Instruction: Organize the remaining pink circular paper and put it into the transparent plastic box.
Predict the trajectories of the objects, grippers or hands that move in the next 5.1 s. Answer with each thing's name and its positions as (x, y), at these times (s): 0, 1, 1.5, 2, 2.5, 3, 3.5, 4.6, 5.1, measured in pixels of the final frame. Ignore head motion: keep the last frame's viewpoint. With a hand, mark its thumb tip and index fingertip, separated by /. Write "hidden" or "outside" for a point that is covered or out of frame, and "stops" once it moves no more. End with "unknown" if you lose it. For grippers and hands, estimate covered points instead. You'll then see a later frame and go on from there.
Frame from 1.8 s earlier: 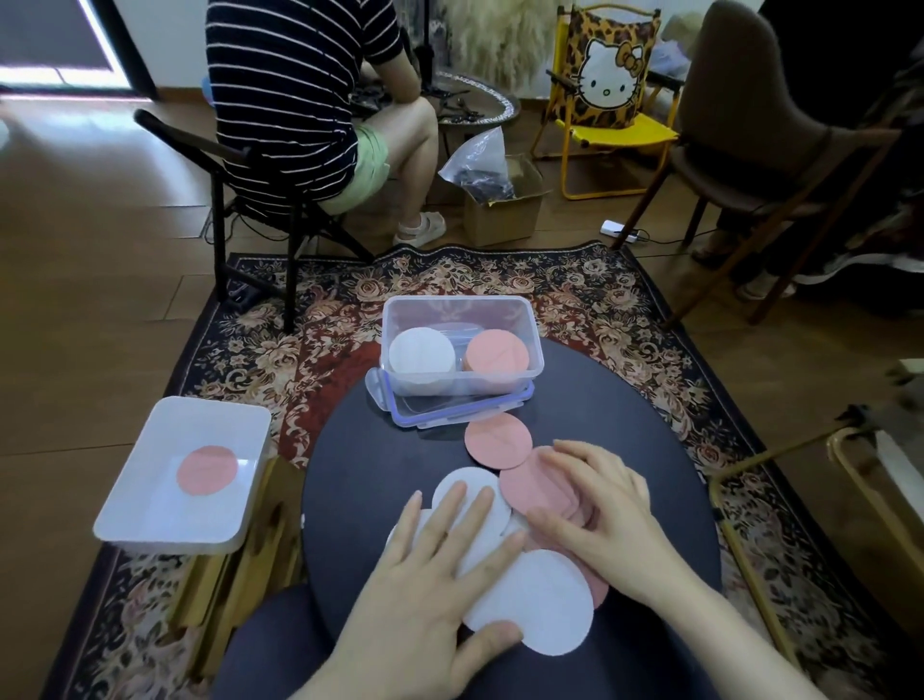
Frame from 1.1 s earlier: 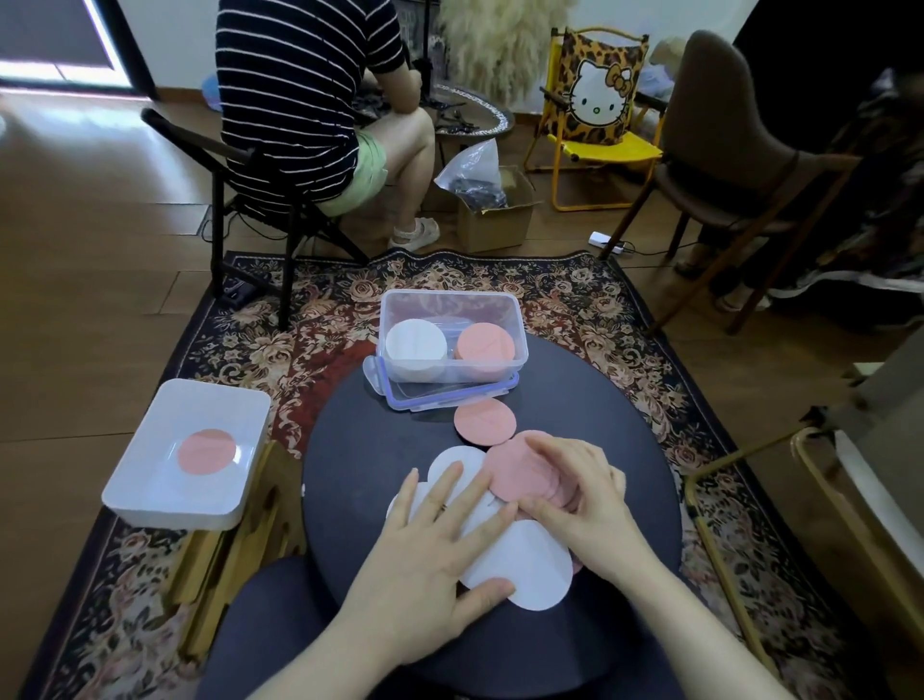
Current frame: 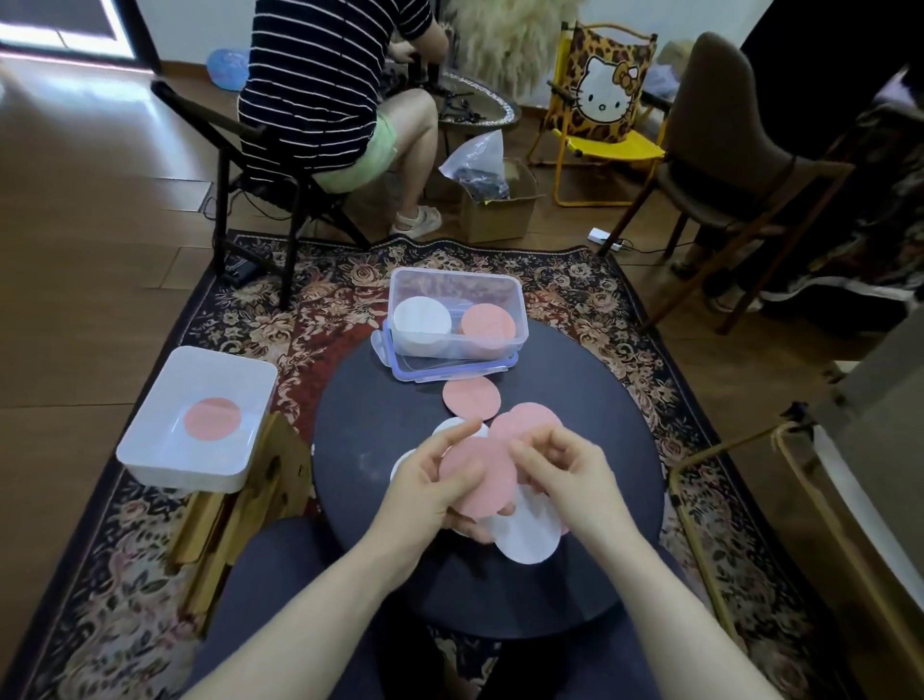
stack of pink paper circles: (478, 476) (455, 477) (466, 473) (463, 472) (468, 472) (470, 478) (471, 473) (467, 480) (475, 476)
pink paper circle: hidden hidden (535, 447) (533, 449) (546, 447) (500, 471) (482, 467) hidden hidden
pink paper circle: hidden hidden hidden hidden hidden hidden (542, 452) (547, 455) (480, 474)
left hand: (485, 462)/(483, 421) (465, 494)/(464, 431) (465, 491)/(464, 431) (462, 495)/(464, 431) (464, 483)/(464, 428) (465, 473)/(469, 429) (468, 485)/(464, 427) (467, 491)/(465, 432) (482, 485)/(473, 465)
right hand: (513, 448)/(517, 458) (547, 442)/(545, 429) (533, 449)/(542, 439) (521, 468)/(552, 423) (553, 455)/(565, 433) (519, 471)/(526, 473) (534, 456)/(559, 431) (552, 453)/(550, 458) (487, 487)/(485, 487)

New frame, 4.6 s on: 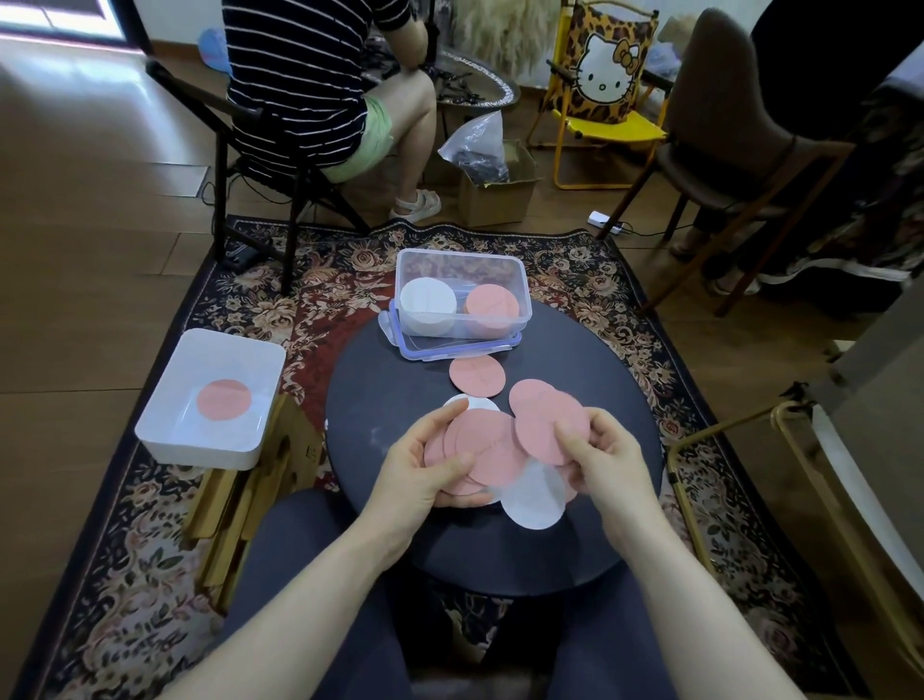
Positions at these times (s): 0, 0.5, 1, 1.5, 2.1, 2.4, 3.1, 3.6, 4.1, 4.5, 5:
stack of pink paper circles: (475, 450) (484, 444) (472, 458) (481, 463) (501, 331) (495, 286) (494, 303) stops
pink paper circle: (552, 427) (488, 443) hidden hidden hidden hidden hidden hidden hidden hidden hidden
stack of pink paper circles: (476, 375) (476, 375) (476, 375) (476, 375) (476, 375) (476, 375) (476, 375) (473, 376) (487, 379) (510, 429) (487, 472)
left hand: (475, 461)/(472, 406) (491, 453)/(482, 435) (448, 461)/(459, 442) (455, 476)/(473, 439) (467, 327)/(481, 290) (466, 270)/(478, 249) (434, 353)/(456, 341) (472, 465)/(456, 420) (483, 471)/(462, 424) (483, 429)/(486, 403) (482, 469)/(483, 436)
right hand: (556, 425)/(554, 430) (495, 456)/(493, 456) (488, 465)/(484, 458) (496, 475)/(470, 458) (524, 350)/(529, 333) (531, 317)/(534, 289) (509, 363)/(521, 367) (472, 381)/(503, 368) (497, 368)/(513, 365) (530, 433)/(533, 418) (553, 431)/(557, 414)

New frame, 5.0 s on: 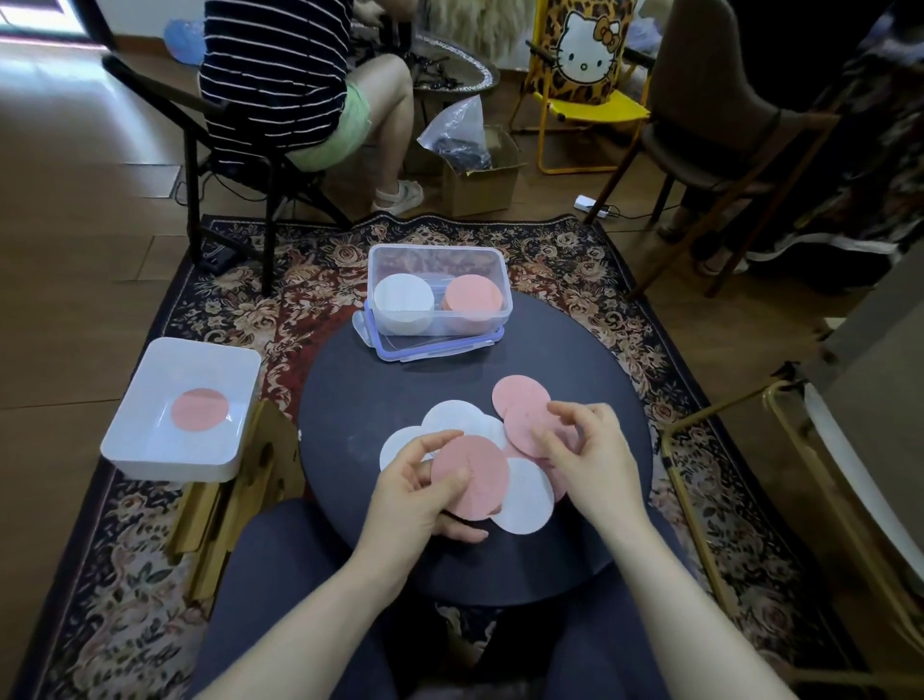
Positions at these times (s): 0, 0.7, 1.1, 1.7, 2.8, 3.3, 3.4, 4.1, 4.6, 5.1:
stack of pink paper circles: (469, 476) (473, 472) (479, 474) (481, 472) (483, 471) (455, 451) (446, 451) (450, 469) (453, 468) (464, 468)
pink paper circle: (534, 429) (550, 423) (484, 473) (484, 470) hidden hidden hidden hidden hidden hidden
pink paper circle: hidden hidden (549, 435) (554, 434) (495, 463) (460, 447) (448, 447) (454, 465) (455, 465) hidden
pink paper circle: (520, 395) (520, 395) (520, 395) (520, 395) (520, 395) (520, 395) (520, 395) (528, 401) (537, 400) (473, 466)
left hand: (464, 473)/(464, 438) (469, 481)/(469, 431) (472, 485)/(471, 431) (472, 484)/(472, 429) (471, 467)/(471, 427) (445, 456)/(435, 415) (434, 452)/(424, 416) (439, 462)/(428, 448) (442, 478)/(432, 426) (456, 475)/(457, 443)
right hand: (538, 428)/(542, 411) (570, 423)/(569, 414) (504, 463)/(513, 471) (530, 446)/(571, 419) (520, 462)/(520, 447) (558, 455)/(562, 434) (558, 452)/(561, 428) (519, 416)/(556, 387) (554, 405)/(544, 395) (484, 470)/(482, 459)

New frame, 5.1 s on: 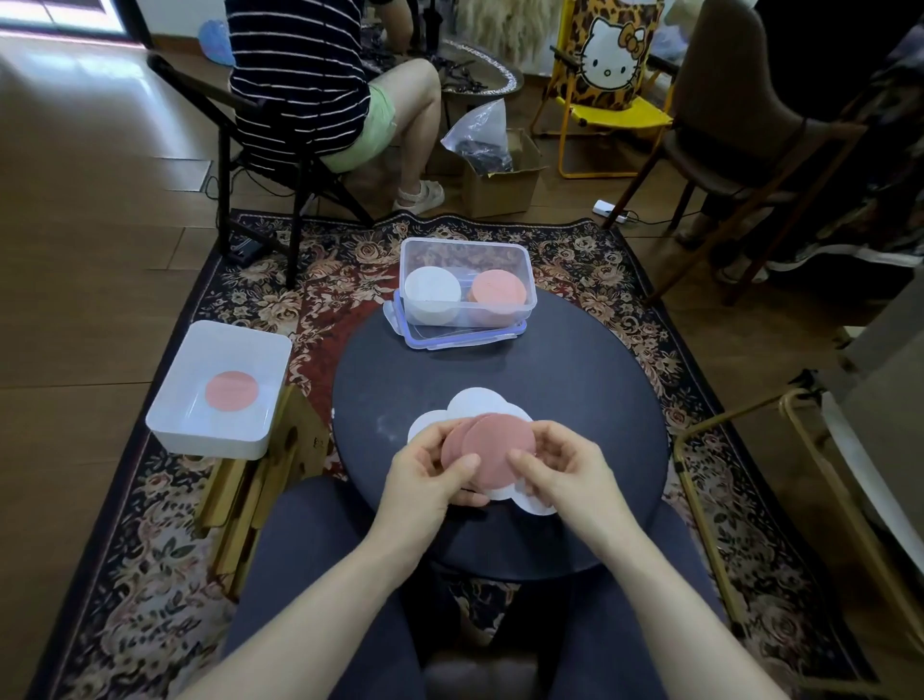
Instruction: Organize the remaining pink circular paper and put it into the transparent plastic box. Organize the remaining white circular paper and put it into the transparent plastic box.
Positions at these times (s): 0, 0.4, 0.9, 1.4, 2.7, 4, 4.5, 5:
stack of pink paper circles: (489, 450) (507, 458) (498, 461) (497, 441) (502, 295) (512, 316) stops
stack of white paper circles: hidden hidden hidden hidden (496, 477) (514, 451) (469, 499) (460, 499)
white paper circle: (533, 499) (533, 499) (533, 499) (533, 499) (533, 499) (533, 499) (534, 478) (539, 483)
left hand: (482, 456)/(483, 426) (480, 461)/(485, 435) (481, 472)/(485, 428) (471, 444)/(486, 410) (475, 280)/(475, 285) (446, 476)/(464, 455) (474, 505)/(465, 463) (468, 493)/(459, 460)
right hand: (508, 453)/(507, 443) (511, 466)/(509, 463) (509, 476)/(491, 444) (521, 453)/(519, 436) (529, 302)/(527, 271) (528, 443)/(538, 445) (527, 503)/(518, 503) (530, 505)/(564, 473)

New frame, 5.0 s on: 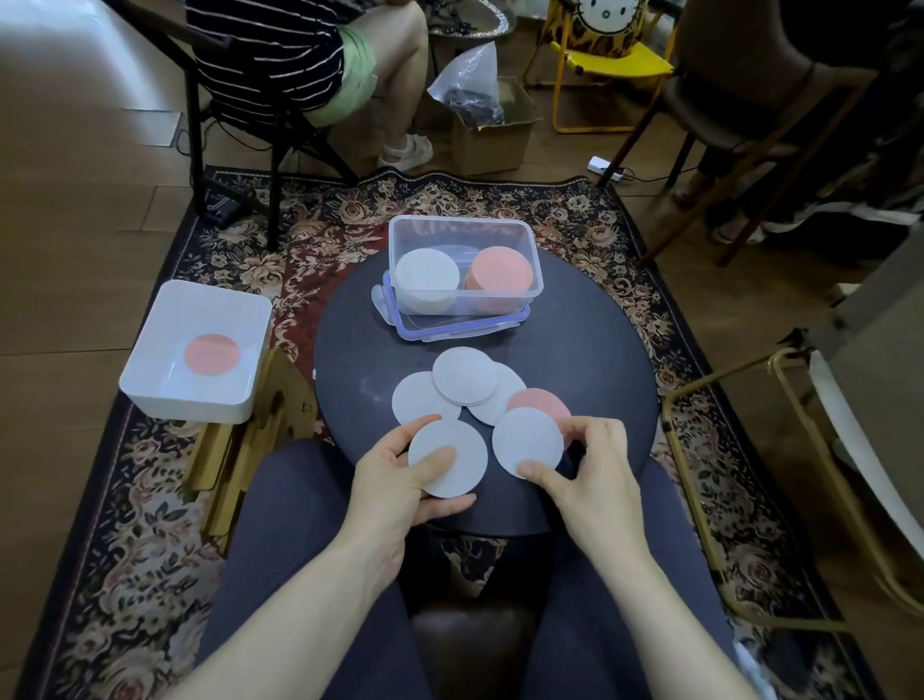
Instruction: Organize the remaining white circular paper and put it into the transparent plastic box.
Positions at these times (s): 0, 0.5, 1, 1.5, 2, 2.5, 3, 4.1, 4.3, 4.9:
stack of white paper circles: (448, 458) (454, 461) (443, 438) (412, 412) (411, 412) (424, 415) (431, 420) (428, 418) (436, 415) (478, 438)
white paper circle: (527, 442) (502, 438) (450, 433) (421, 409) (419, 409) (431, 412) hidden hidden hidden hidden
white paper circle: (463, 374) (463, 374) (463, 374) (468, 382) (480, 359) (495, 385) (440, 418) (444, 418) hidden hidden
white paper circle: hidden hidden hidden hidden hidden hidden (483, 382) (479, 391) (476, 407) (480, 438)
left hand: (454, 451)/(446, 419) (432, 435)/(451, 420) (438, 434)/(434, 403) (404, 416)/(391, 383) (403, 416)/(393, 387) (413, 419)/(421, 398) (429, 427)/(419, 405) (430, 421)/(420, 400) (435, 415)/(427, 393) (459, 443)/(481, 407)
right hand: (518, 463)/(553, 431) (532, 457)/(540, 456) (504, 439)/(486, 441) (459, 411)/(478, 378) (500, 365)/(505, 390) (518, 388)/(518, 387) (490, 400)/(487, 406) (508, 415)/(507, 415) (501, 441)/(496, 443) (484, 449)/(476, 423)

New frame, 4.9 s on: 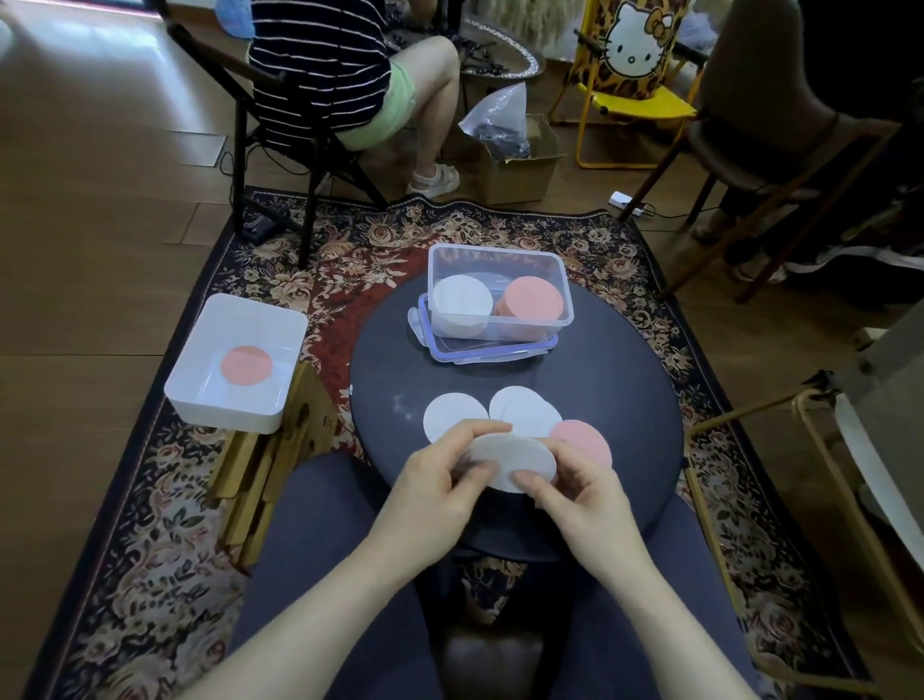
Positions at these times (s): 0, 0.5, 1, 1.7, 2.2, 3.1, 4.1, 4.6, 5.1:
stack of white paper circles: (510, 462) (511, 462) (509, 465) (485, 273) (465, 295) stops
white paper circle: (531, 419) (531, 419) (531, 419) (531, 419) (531, 419) (531, 419) (535, 424) (539, 427) (553, 371)
left hand: (491, 465)/(514, 431) (481, 464)/(488, 447) (458, 474)/(484, 427) (453, 267)/(462, 246) (441, 280)/(439, 263) (454, 427)/(436, 397) (413, 387)/(435, 417) (464, 409)/(458, 384) (456, 415)/(452, 383)
right hand: (514, 473)/(509, 447) (522, 473)/(515, 457) (535, 487)/(526, 433) (516, 284)/(518, 268) (499, 301)/(493, 315) (559, 428)/(547, 415) (517, 442)/(542, 417) (524, 437)/(547, 396) (574, 388)/(570, 392)

